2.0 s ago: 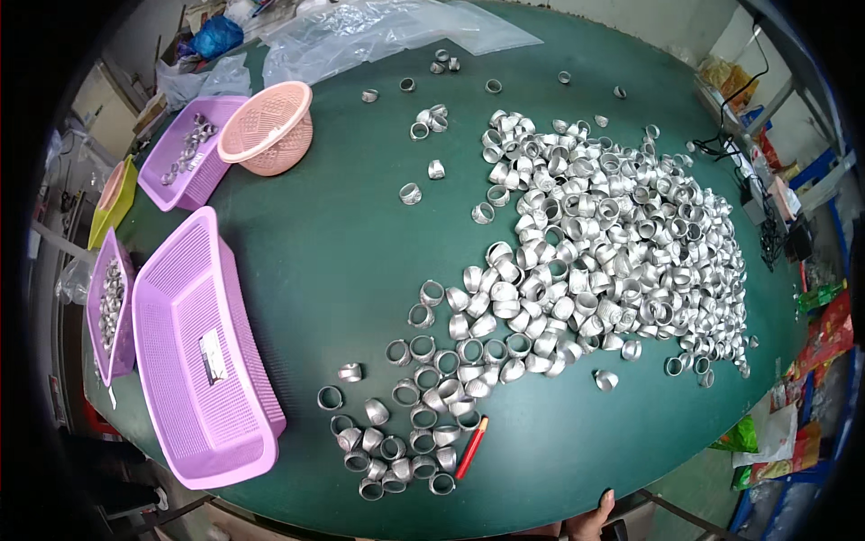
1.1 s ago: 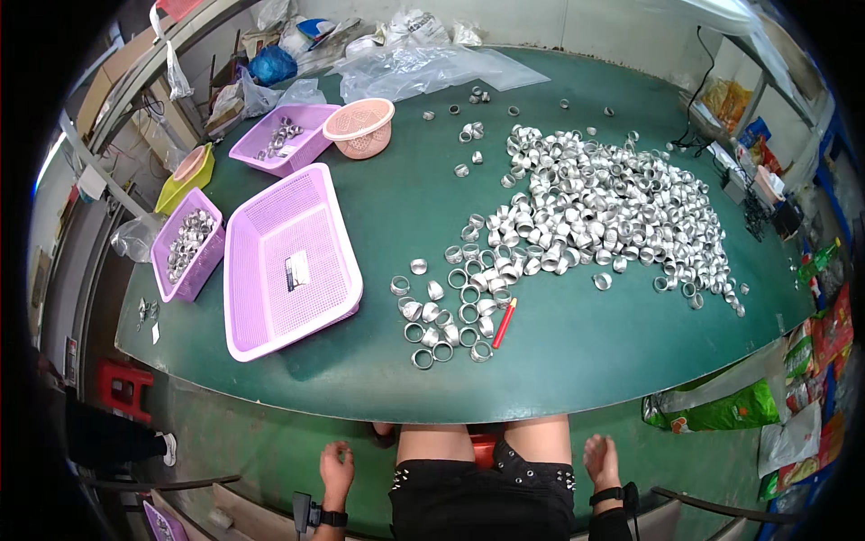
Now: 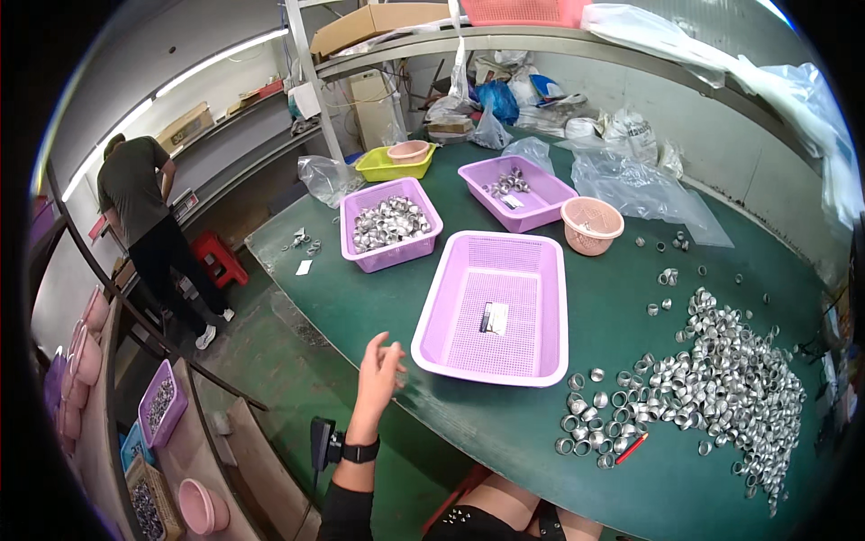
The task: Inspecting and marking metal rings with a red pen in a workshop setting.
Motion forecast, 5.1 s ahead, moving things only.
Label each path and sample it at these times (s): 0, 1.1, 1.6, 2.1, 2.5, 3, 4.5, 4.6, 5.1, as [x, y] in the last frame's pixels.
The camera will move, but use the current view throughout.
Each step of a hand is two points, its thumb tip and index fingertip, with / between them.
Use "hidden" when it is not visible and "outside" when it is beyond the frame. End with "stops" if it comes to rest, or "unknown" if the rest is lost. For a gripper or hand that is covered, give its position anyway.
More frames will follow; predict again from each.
small purple basket full of rings: [389, 225] [410, 256] [435, 298] [424, 304] stops
large purple basket with label: [492, 307] [492, 307] [492, 307] [578, 295] [581, 287] stops
silver metal ring: [564, 446] [564, 446] [564, 446] [564, 446] [564, 446] [571, 452] [605, 483] [607, 482] [595, 489]
silver metal ring: [624, 437] [624, 437] [624, 437] [624, 437] [627, 443] [631, 450] [645, 473] [652, 469] [644, 473]
left hand: [395, 349]/[392, 342] [419, 300]/[420, 291] [467, 340]/[459, 321] [569, 377]/[586, 350] [560, 444]/[571, 418] [561, 461]/[576, 436] [587, 488]/[599, 478] [587, 496]/[600, 477] [577, 509]/[591, 481]
right hand: [623, 539]/[616, 540] outside outside [585, 503]/[591, 486] [613, 462]/[627, 440] [618, 463]/[628, 445] [617, 504]/[617, 484] [619, 503]/[621, 484] [597, 509]/[617, 489]

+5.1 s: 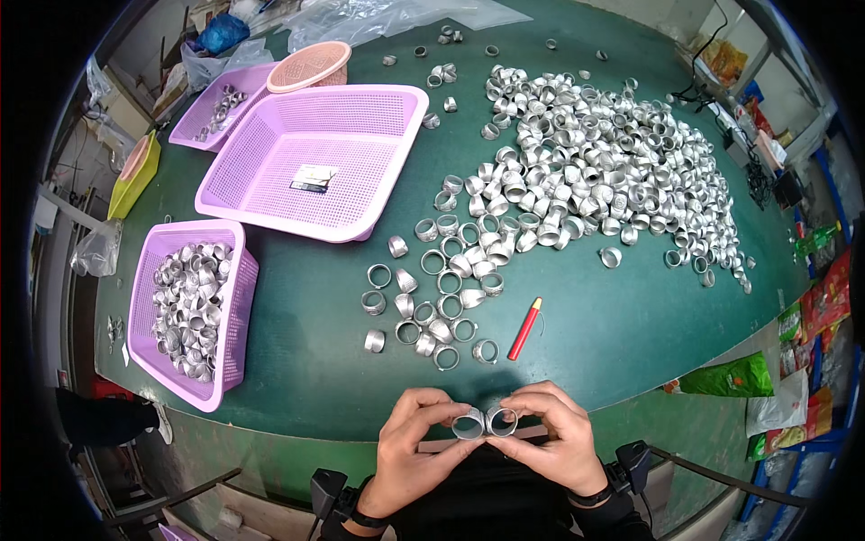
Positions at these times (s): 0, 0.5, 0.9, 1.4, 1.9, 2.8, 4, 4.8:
silver metal ring: [468, 425] [384, 427] [271, 190] [305, 148] stops
silver metal ring: [501, 421] [408, 297] [354, 217] [315, 155] stops
silver metal ring: [485, 352] [485, 352] [487, 381] [475, 405] [459, 432] [470, 432] [471, 426] [343, 241]
silver metal ring: [374, 341] [374, 341] [374, 341] [384, 365] [440, 430] [441, 429] [449, 430] [341, 327]
left hand: [475, 440]/[462, 407] [417, 420]/[402, 422] [307, 209]/[292, 185] [392, 382]/[384, 376] [439, 450]/[422, 407] [437, 442]/[432, 405] [449, 447]/[435, 400] [361, 323]/[363, 303]
right hand: [495, 438]/[504, 402] [486, 377]/[500, 344] [497, 388]/[502, 359] [478, 418]/[482, 384] [470, 448]/[470, 413] [475, 449]/[481, 407] [487, 437]/[481, 405] [472, 393]/[483, 369]

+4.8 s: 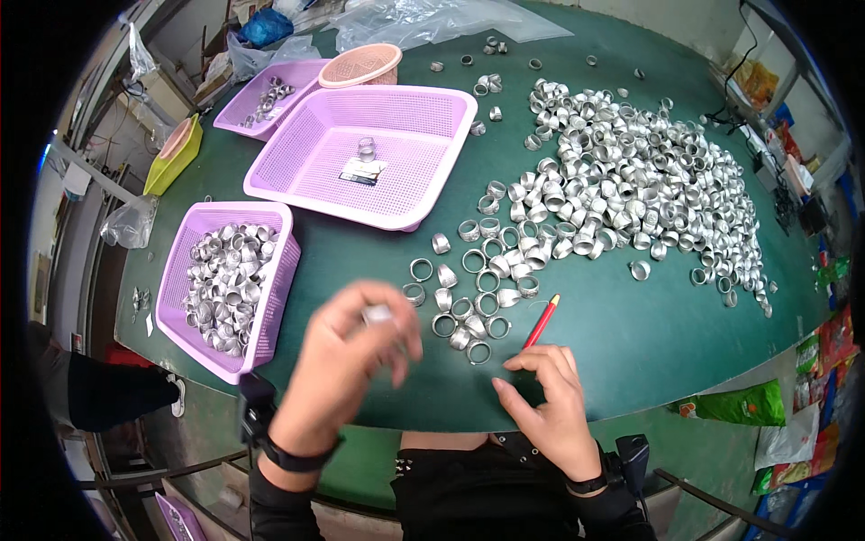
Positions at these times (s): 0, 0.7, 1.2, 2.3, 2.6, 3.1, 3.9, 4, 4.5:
silver metal ring: [393, 234] [337, 138] stops
silver metal ring: [377, 316] [305, 165] stops
silver metal ring: [459, 338] [465, 373] [479, 418] [476, 424] [474, 426] [416, 324] [340, 165] stops
silver metal ring: [478, 353] [516, 391] [508, 409] [503, 415] [505, 418] [423, 279] [345, 137] stops
left hand: [401, 311]/[405, 292] [465, 390]/[458, 381] [486, 434]/[476, 398] [480, 433]/[465, 399] [485, 437]/[476, 403] [345, 182]/[335, 166] [480, 332]/[470, 294] [480, 340]/[476, 299] unknown
right hand: [497, 389]/[510, 366] [519, 409]/[521, 385] [506, 432]/[528, 406] [503, 436]/[510, 396] [501, 437]/[512, 399] [518, 410]/[523, 382] [515, 306]/[510, 283] [526, 315]/[523, 292] [502, 381]/[506, 350]

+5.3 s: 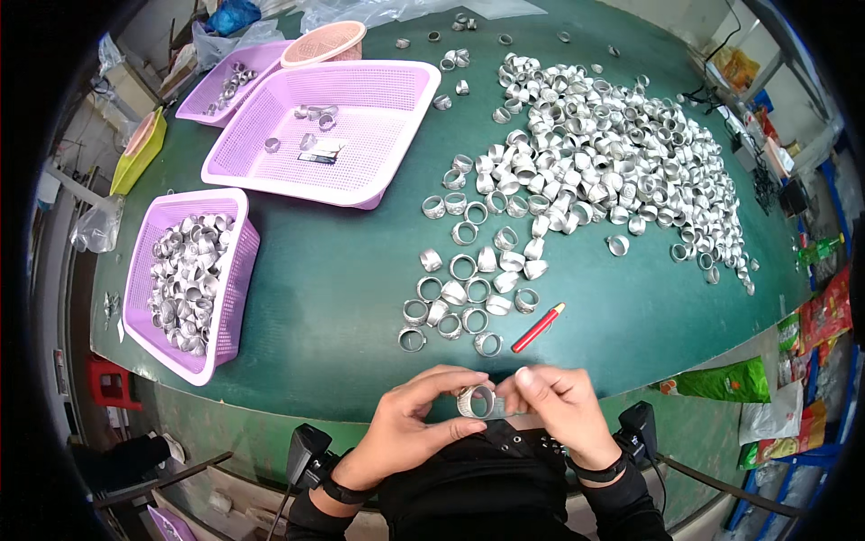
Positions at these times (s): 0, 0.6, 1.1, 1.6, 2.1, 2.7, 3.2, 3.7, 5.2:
red marking pen: [538, 329] [538, 329] [538, 329] [538, 329] [538, 329] [538, 329] [534, 332] [554, 332] [506, 380]
silver metal ring: [474, 402] [455, 396] [464, 404] [462, 396] [458, 401] [450, 393] [456, 398] [444, 389] [446, 386]
silver metal ring: [514, 402] [486, 388] [491, 404] [498, 397] [491, 400] [485, 364] stops
left hand: [483, 427]/[483, 382] [462, 415]/[451, 379] [473, 425]/[455, 389] [442, 406]/[468, 387] [465, 418]/[449, 386] [454, 415]/[439, 377] [456, 418]/[450, 382] [443, 405]/[441, 379] [437, 398]/[437, 373]
right hand: [515, 373]/[506, 386] [489, 406]/[491, 364] [488, 425]/[489, 386] [517, 401]/[484, 396] [489, 419]/[498, 379] [492, 384]/[495, 349] [561, 347]/[544, 322] [571, 343]/[569, 329] [506, 384]/[507, 378]

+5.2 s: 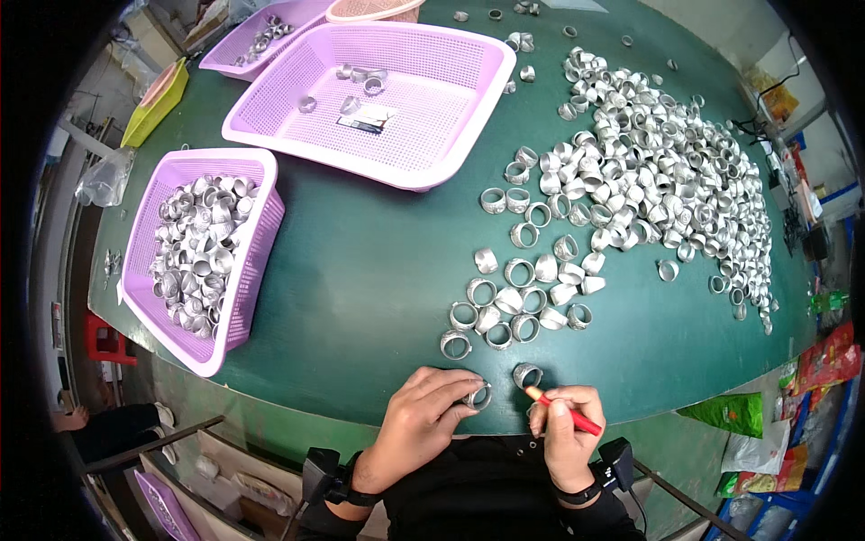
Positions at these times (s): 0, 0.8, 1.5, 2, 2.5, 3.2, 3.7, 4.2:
red marking pen: [564, 411] [566, 397] [579, 391] [595, 425] [604, 411] [590, 427] [596, 425] [599, 392]
silver metal ring: [527, 376] [524, 376] [534, 379] [523, 420] [540, 407] [524, 421] [528, 423] [550, 376]
silver metal ring: [456, 345] [456, 345] [453, 365] [496, 418] [492, 407] [486, 414] stops
left hand: [471, 409]/[477, 385] [301, 349]/[275, 312] [456, 385]/[454, 352] [500, 436]/[498, 400] [495, 431]/[497, 396] [487, 429]/[489, 400] [493, 432]/[486, 397] [495, 434]/[494, 391]
right hand: [548, 404]/[549, 398] [528, 395]/[536, 379] [534, 397]/[549, 373] [522, 439]/[548, 409] [538, 432]/[558, 397] [511, 441]/[544, 409] [513, 442]/[550, 405] [549, 398]/[569, 379]

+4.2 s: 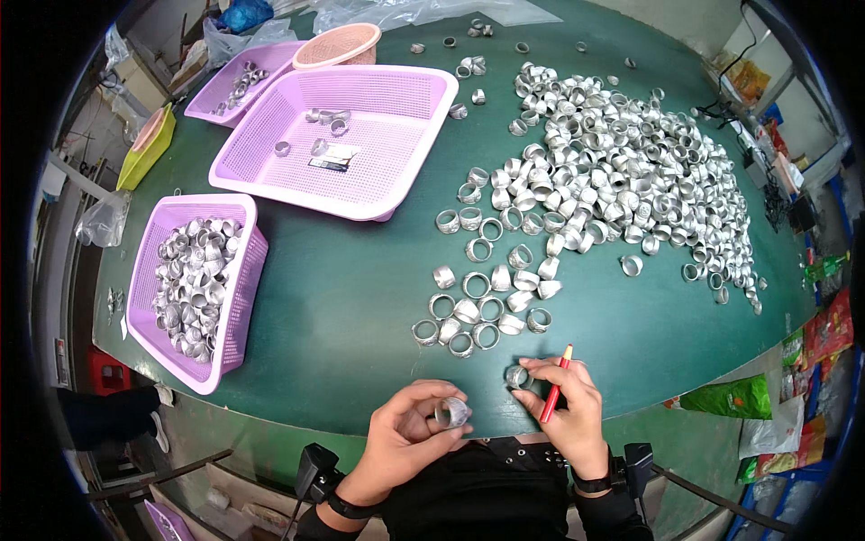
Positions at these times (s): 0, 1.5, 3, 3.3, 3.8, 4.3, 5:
red marking pen: [556, 384] [521, 411] [553, 382] [538, 384] [552, 315] [514, 335] [553, 397]
silver metal ring: [516, 376] [461, 402] hidden hidden hidden hidden hidden
silver metal ring: [451, 413] hidden hidden [260, 356] [401, 162] stops
silver metal ring: [424, 331] [424, 331] [424, 331] [424, 331] [424, 331] [421, 371] [460, 426]
silver metal ring: [487, 335] [487, 335] [487, 335] [487, 335] [487, 335] [494, 347] [486, 427]
left hand: [461, 433]/[454, 391] [459, 414]/[462, 395] [150, 335]/[161, 342] [271, 356]/[277, 325] [429, 349]/[423, 310] [428, 389]/[425, 360] [462, 444]/[459, 402]
right hand: [518, 397]/[535, 377] [502, 405]/[520, 407] [528, 389]/[529, 383] [525, 388]/[521, 387] [518, 342]/[518, 315] [491, 365]/[492, 336] [479, 459]/[511, 423]

